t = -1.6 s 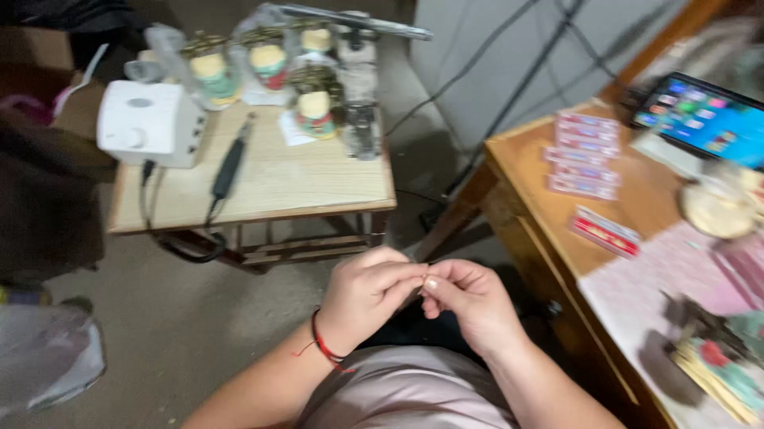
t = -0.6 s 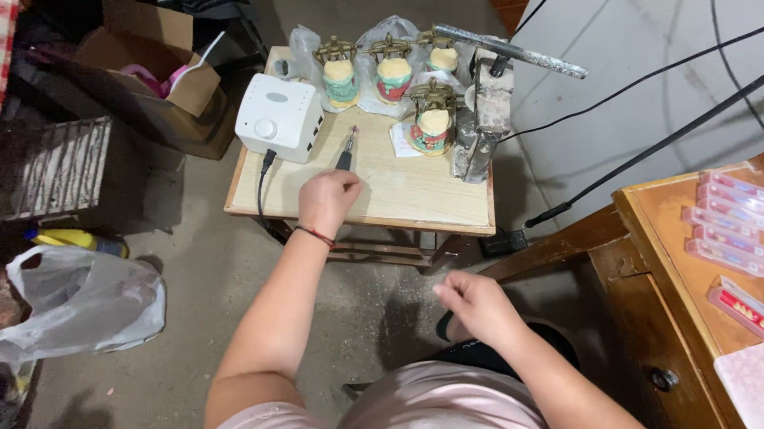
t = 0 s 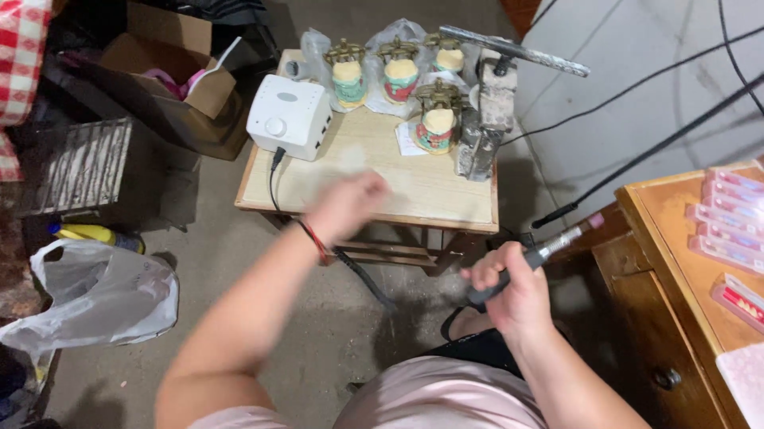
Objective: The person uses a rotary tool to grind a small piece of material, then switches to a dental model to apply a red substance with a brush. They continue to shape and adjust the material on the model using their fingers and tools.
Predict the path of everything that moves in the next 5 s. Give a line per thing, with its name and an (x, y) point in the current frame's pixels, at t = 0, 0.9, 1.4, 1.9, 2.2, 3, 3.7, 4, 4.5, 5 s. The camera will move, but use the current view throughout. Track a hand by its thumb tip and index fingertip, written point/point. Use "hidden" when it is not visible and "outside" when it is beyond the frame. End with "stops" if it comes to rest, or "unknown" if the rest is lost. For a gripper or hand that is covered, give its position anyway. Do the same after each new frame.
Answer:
black rotary grinder handpiece: (523, 266) (533, 280) (534, 277) (529, 291) (519, 283) (539, 292) stops
small artificial tooth: hidden hidden hidden hidden (486, 258) (525, 277) stops
left hand: (381, 198)/(385, 190) (279, 77)/(275, 77) (296, 94)/(294, 95) (394, 181)/(390, 187) (492, 262)/(486, 252) (533, 287)/(524, 278) stops
right hand: (516, 244)/(499, 271) (556, 256)/(517, 271) (552, 256)/(514, 272) (519, 274)/(510, 254) (505, 287)/(497, 266) (510, 290)/(522, 305) (517, 288)/(521, 307) (519, 288)/(524, 306) (517, 287)/(526, 306) (517, 286)/(530, 303)

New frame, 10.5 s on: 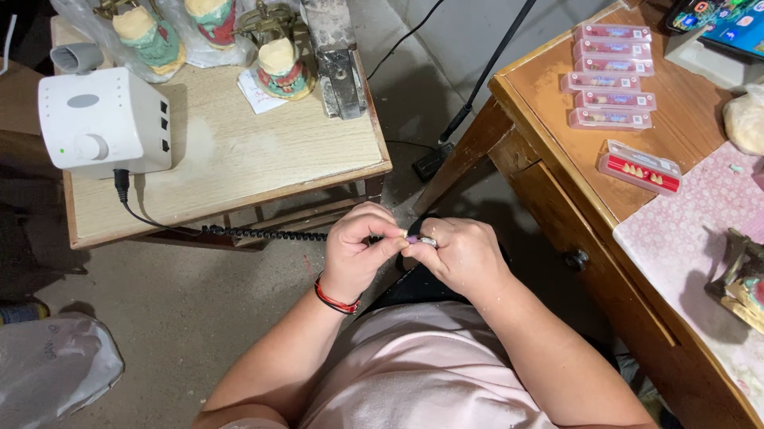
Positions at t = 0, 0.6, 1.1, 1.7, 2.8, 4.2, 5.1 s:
black rotary grinder handpiece: (429, 242) (428, 242) (426, 242) (428, 241) (447, 241) (467, 250) (466, 258)
small artificial tooth: (403, 238) (405, 239) (402, 240) (404, 238) (413, 243) (429, 251) (431, 270)
left hand: (410, 238)/(401, 235) (409, 240)/(400, 237) (409, 236)/(400, 235) (409, 234)/(400, 234) (410, 242)/(409, 244) (423, 252)/(426, 245) (431, 273)/(428, 274)
right hand: (404, 246)/(426, 244) (404, 247)/(427, 243) (403, 241)/(422, 256) (407, 239)/(422, 250) (416, 244)/(415, 241) (433, 254)/(431, 242) (431, 274)/(432, 263)

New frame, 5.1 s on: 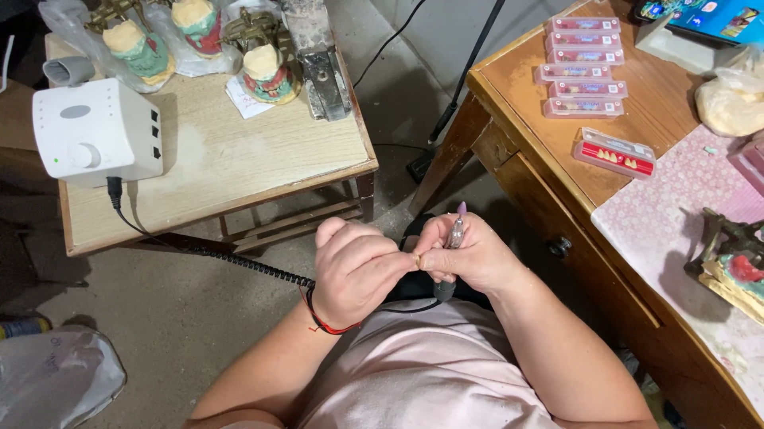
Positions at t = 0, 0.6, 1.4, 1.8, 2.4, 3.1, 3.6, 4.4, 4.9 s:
black rotary grinder handpiece: (452, 248) (453, 251) (434, 258) (431, 256) stops
small artificial tooth: (417, 260) (423, 271) (404, 259) (404, 258) (407, 254) stops
left hand: (413, 260)/(412, 261) (423, 268)/(419, 268) (410, 255)/(402, 255) (410, 257)/(403, 255) (414, 251)/(403, 251) stops
right hand: (419, 264)/(420, 254) (419, 276)/(424, 265) (397, 266)/(422, 265) (396, 265)/(419, 266) (404, 256)/(429, 265) stops

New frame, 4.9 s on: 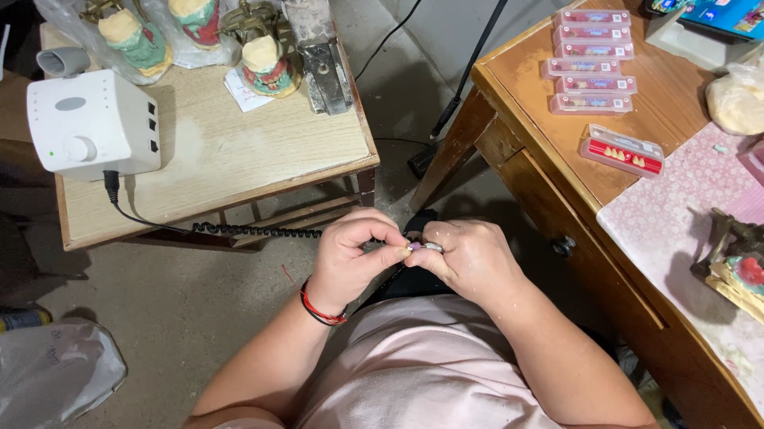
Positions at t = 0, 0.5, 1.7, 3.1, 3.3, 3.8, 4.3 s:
black rotary grinder handpiece: (433, 248) (433, 248) (435, 243) (444, 240) (465, 238) (462, 241) (448, 220)
left hand: (413, 249)/(402, 247) (416, 249)/(405, 249) (417, 244)/(406, 243) (416, 243)/(407, 241) (414, 236)/(408, 236) (421, 247)/(419, 248) (318, 162)/(319, 170)
right hand: (404, 254)/(430, 250) (405, 257)/(426, 253) (410, 251)/(435, 248) (413, 246)/(430, 246) (417, 238)/(414, 233) (424, 248)/(422, 248) (425, 221)/(442, 232)

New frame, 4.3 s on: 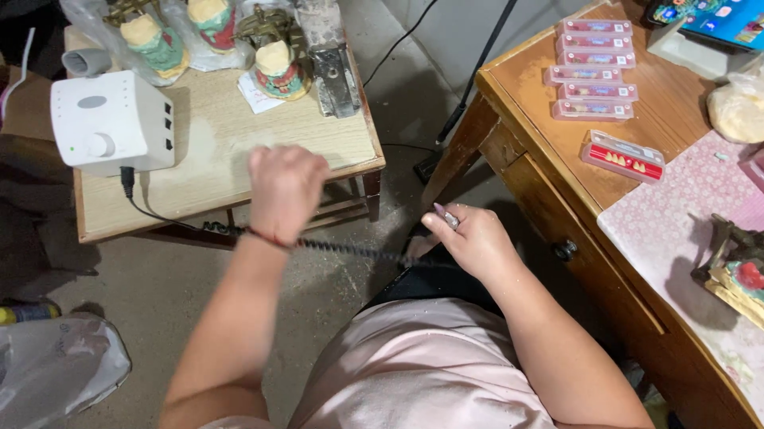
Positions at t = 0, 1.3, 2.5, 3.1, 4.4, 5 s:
black rotary grinder handpiece: (452, 222) (453, 232) (218, 177) (199, 152) hidden hidden
left hand: (327, 163)/(328, 170) (133, 139)/(113, 92) (233, 198)/(198, 156) (283, 165)/(281, 139) outside outside
right hand: (431, 222)/(447, 234) (424, 214)/(418, 218) (391, 212)/(408, 204) (421, 224)/(406, 201) outside outside

